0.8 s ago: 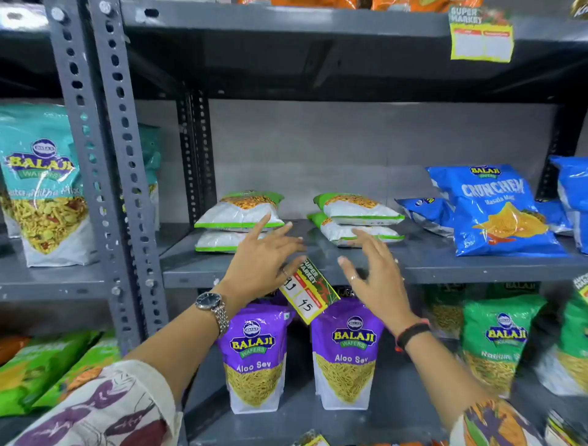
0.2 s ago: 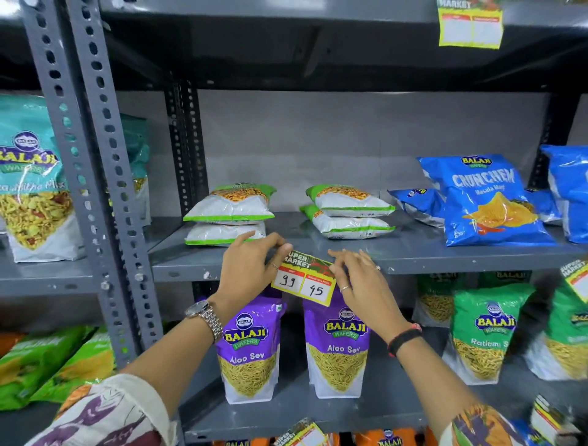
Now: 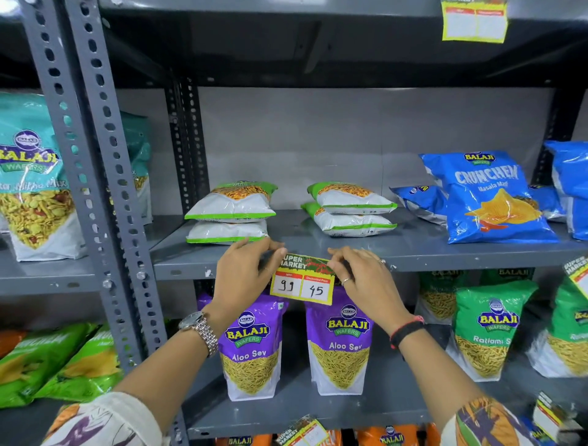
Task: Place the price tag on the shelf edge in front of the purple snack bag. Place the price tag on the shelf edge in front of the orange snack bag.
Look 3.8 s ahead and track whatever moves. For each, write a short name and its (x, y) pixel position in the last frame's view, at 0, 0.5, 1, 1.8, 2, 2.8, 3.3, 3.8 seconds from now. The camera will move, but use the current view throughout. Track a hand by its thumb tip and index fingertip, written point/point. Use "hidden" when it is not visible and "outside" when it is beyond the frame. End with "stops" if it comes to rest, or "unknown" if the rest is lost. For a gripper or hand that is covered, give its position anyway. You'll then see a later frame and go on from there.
yellow supermarket price tag: (304, 434) (304, 434) (304, 434) (304, 434) (304, 434) (289, 437) (289, 431) (289, 431)
left hand: (283, 249)/(279, 252) (283, 266)/(274, 271) (292, 258)/(270, 266) (276, 383)/(273, 387) (277, 439)/outside (272, 428)/(267, 430) (272, 425)/(267, 429) (279, 423)/(262, 427)
right hand: (330, 263)/(336, 266) (326, 266)/(331, 271) (307, 260)/(331, 252) (338, 373)/(334, 363) (322, 423)/(317, 407) (313, 432)/(315, 434) (312, 431)/(314, 430) (299, 421)/(310, 413)

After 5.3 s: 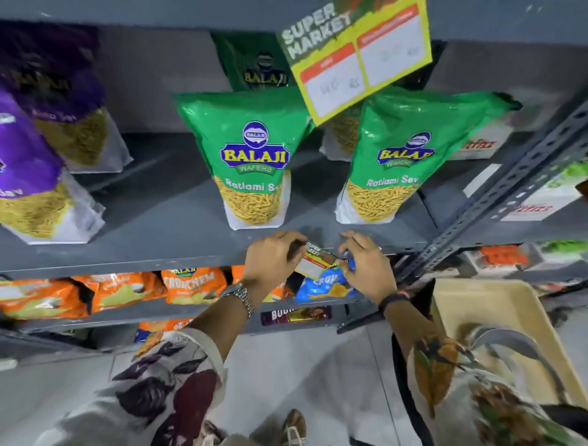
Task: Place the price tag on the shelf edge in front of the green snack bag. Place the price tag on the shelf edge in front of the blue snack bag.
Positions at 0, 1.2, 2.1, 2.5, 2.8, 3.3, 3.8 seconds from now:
yellow supermarket price tag: (314, 261) (317, 266) (320, 272) stops
yellow price tag marked 40 and 20: (356, 48) (356, 48) (356, 48) (356, 48) (350, 52) (334, 90) (332, 46)
left hand: (305, 246)/(303, 240) (295, 258)/(291, 261) (284, 237)/(287, 223) (288, 54)/(288, 71) (288, 1)/(265, 53) (286, 34)/(262, 53) outside/(243, 25)
right hand: (344, 264)/(343, 256) (342, 263)/(343, 261) (361, 238)/(359, 224) (450, 30)/outside outside (402, 32)/(402, 39) outside

